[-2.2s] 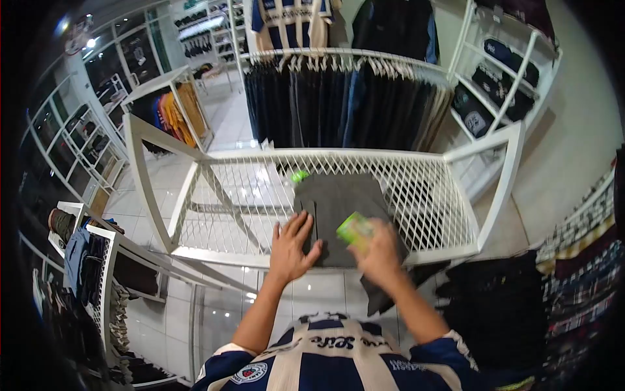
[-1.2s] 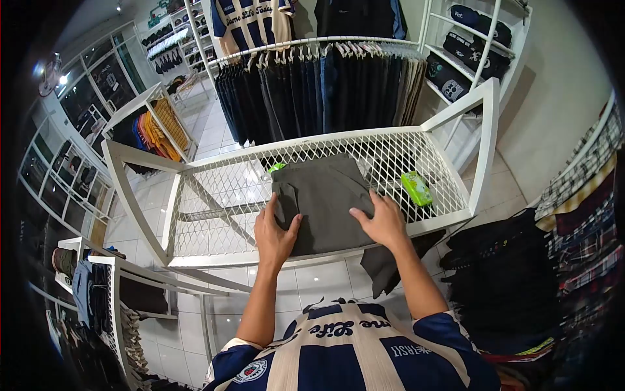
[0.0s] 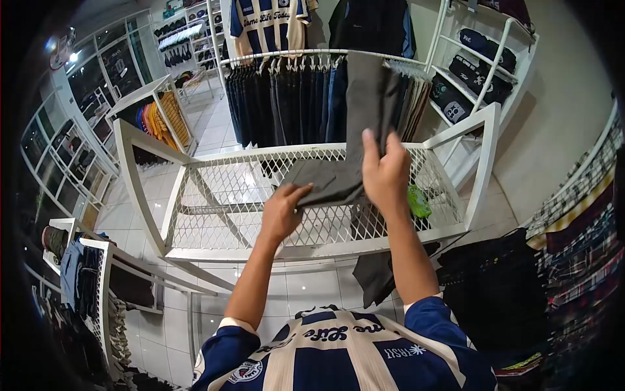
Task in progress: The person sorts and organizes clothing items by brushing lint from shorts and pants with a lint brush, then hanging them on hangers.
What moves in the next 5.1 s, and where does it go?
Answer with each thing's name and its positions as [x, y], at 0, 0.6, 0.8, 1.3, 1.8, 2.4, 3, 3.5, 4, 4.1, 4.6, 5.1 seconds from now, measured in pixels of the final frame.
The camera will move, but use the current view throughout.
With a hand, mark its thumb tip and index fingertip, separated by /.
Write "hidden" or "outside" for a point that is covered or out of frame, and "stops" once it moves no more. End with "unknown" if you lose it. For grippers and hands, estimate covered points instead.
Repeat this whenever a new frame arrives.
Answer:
gray cargo shorts: [353, 161] [345, 139] [365, 145] [325, 145] [313, 192] [308, 198] stops
green lint brush: [418, 201] [418, 201] [418, 201] [418, 201] [407, 194] [323, 177] [382, 146] [392, 172] [325, 204] [353, 190] [236, 196] [260, 208]
left hand: [298, 206]/[310, 182] [277, 181]/[281, 160] [286, 171]/[291, 149] [240, 167]/[244, 139] [258, 231]/[267, 211] [278, 219]/[272, 201] [277, 219]/[272, 200] [277, 220]/[272, 203] [268, 222]/[261, 205] [249, 229]/[242, 213] [233, 241]/[229, 224] [232, 240]/[228, 222]
right hand: [367, 133]/[371, 132] [381, 122]/[387, 126] [401, 136]/[411, 129] [384, 152]/[388, 143] [405, 199]/[413, 186] [325, 192]/[328, 171] [374, 154]/[377, 138] [385, 184]/[392, 169] [337, 209]/[342, 191] [359, 200]/[364, 183] [245, 206]/[242, 188] [270, 223]/[272, 202]

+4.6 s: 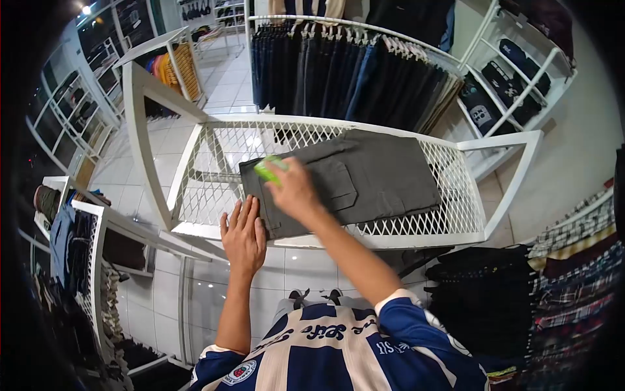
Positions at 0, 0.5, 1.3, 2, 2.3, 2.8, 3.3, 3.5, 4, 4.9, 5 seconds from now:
gray cargo shorts: [344, 182] [344, 182] [354, 182] [359, 174] [343, 169] [332, 84] [350, 183] [352, 191] [354, 175] [349, 187] [349, 187]
green lint brush: [270, 170] [302, 189] [458, 199] [458, 199] [458, 199] [458, 199] [458, 199] [458, 199] [458, 199] [389, 213] [378, 217]
left hand: [258, 221]/[255, 201] [258, 220]/[255, 199] [302, 230]/[302, 213] [316, 197]/[310, 195] [301, 140]/[293, 139] [273, 5]/[262, 7] [261, 194]/[252, 198] [274, 194]/[265, 165] [289, 104]/[284, 106] [335, 262]/[361, 239] [335, 262]/[360, 241]
right hand: [276, 181]/[275, 160] [308, 206]/[314, 184] [427, 212]/[431, 213] [354, 212]/[363, 209] [348, 183]/[366, 177] [397, 89]/[401, 85] [424, 168]/[423, 160] [422, 167]/[421, 160] [431, 140]/[434, 131] [382, 221]/[393, 199] [375, 224]/[380, 202]

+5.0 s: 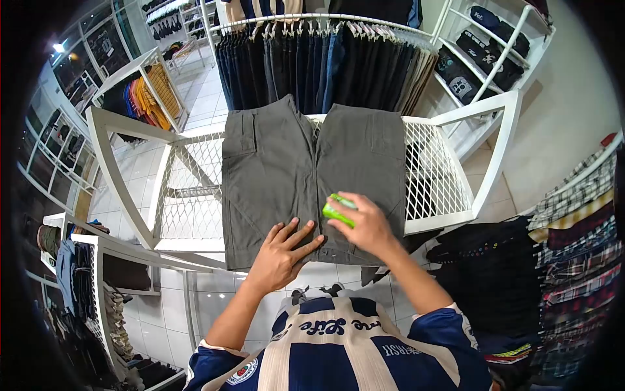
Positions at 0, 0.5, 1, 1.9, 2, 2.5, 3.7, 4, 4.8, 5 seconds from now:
green lint brush: [340, 210] [335, 187] [355, 129] [282, 169] [306, 111] [260, 110] [358, 163] [348, 222] [435, 187] [435, 187]
left hand: [302, 261]/[323, 238] [321, 234]/[309, 206] [319, 231]/[309, 208] [263, 230]/[240, 210] [265, 231]/[240, 211] [266, 231]/[231, 215] [273, 231]/[231, 213] [272, 229]/[231, 212] [235, 259]/[236, 263] [242, 246]/[245, 252]
right hand: [338, 217]/[341, 194] [340, 195]/[332, 179] [358, 139]/[355, 125] [293, 181]/[284, 171] [299, 131]/[296, 119] [256, 125]/[252, 111] [362, 180]/[360, 168] [345, 242]/[340, 219] [405, 237]/[409, 249] [399, 229]/[402, 234]

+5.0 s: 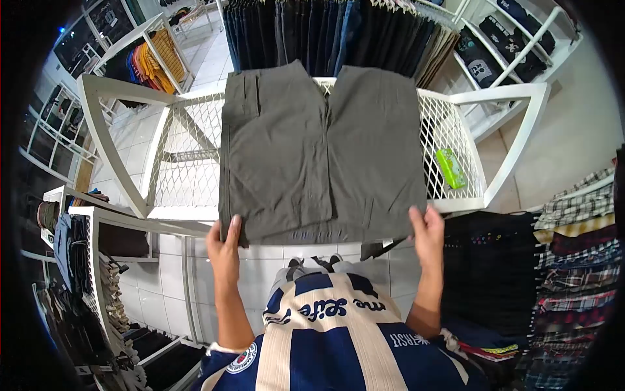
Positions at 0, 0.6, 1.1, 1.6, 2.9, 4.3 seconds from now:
gray cargo shorts: [325, 154] [326, 149] [326, 150] [324, 148] [316, 145] [316, 145]
left hand: [237, 216]/[241, 223] [315, 238]/[310, 204] [298, 234]/[298, 225] [251, 237]/[259, 217] [215, 322]/[203, 317] [129, 267]/[123, 262]
right hand: [408, 209]/[411, 215] [364, 212]/[362, 198] [367, 218]/[369, 210] [370, 229]/[356, 203] [210, 305]/[207, 302] [117, 254]/[117, 253]

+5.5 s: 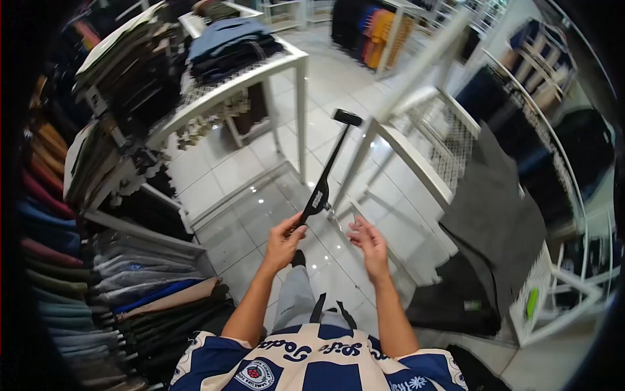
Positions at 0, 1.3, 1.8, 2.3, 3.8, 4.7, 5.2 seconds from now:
gray cargo shorts: [493, 215] [493, 215] [493, 215] [493, 215] [490, 229] stops
black clip hanger: [318, 195] [451, 289] [456, 289] [463, 284] [475, 292] [485, 295] [485, 295]
left hand: [304, 227]/[305, 212] [422, 228]/[417, 235] [422, 230]/[421, 235] [424, 233]/[420, 235] [442, 231]/[436, 232] [442, 237]/[441, 238] [452, 231]/[447, 236]
right hand: [358, 229]/[353, 220] [481, 326]/[474, 322] [487, 326]/[479, 323] [500, 315]/[490, 313] [426, 262]/[419, 259] [437, 269]/[430, 265] [437, 268]/[430, 265]

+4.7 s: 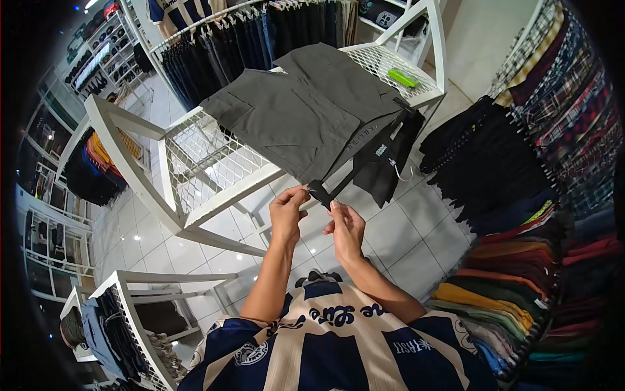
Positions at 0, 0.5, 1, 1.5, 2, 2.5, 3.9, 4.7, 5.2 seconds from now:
gray cargo shorts: [312, 112] [308, 113] [309, 111] [308, 109] [305, 109] [310, 110] [319, 121] [261, 348] [287, 358]
black clip hanger: [377, 150] [376, 150] [375, 147] [374, 146] [372, 141] [374, 140] [370, 175] outside [239, 354]
left hand: [302, 189]/[304, 187] [299, 178]/[303, 182] [298, 179]/[297, 184] [296, 173]/[293, 180] [298, 176]/[297, 182] [308, 177]/[305, 181] [295, 201]/[289, 192] outside outside
right hand: [334, 202]/[328, 205] [333, 203]/[328, 205] [332, 197]/[327, 201] [332, 196]/[327, 201] [332, 191]/[328, 197] [346, 199]/[346, 194] [407, 119]/[400, 112] [324, 238]/[317, 223] [253, 255]/[250, 243]

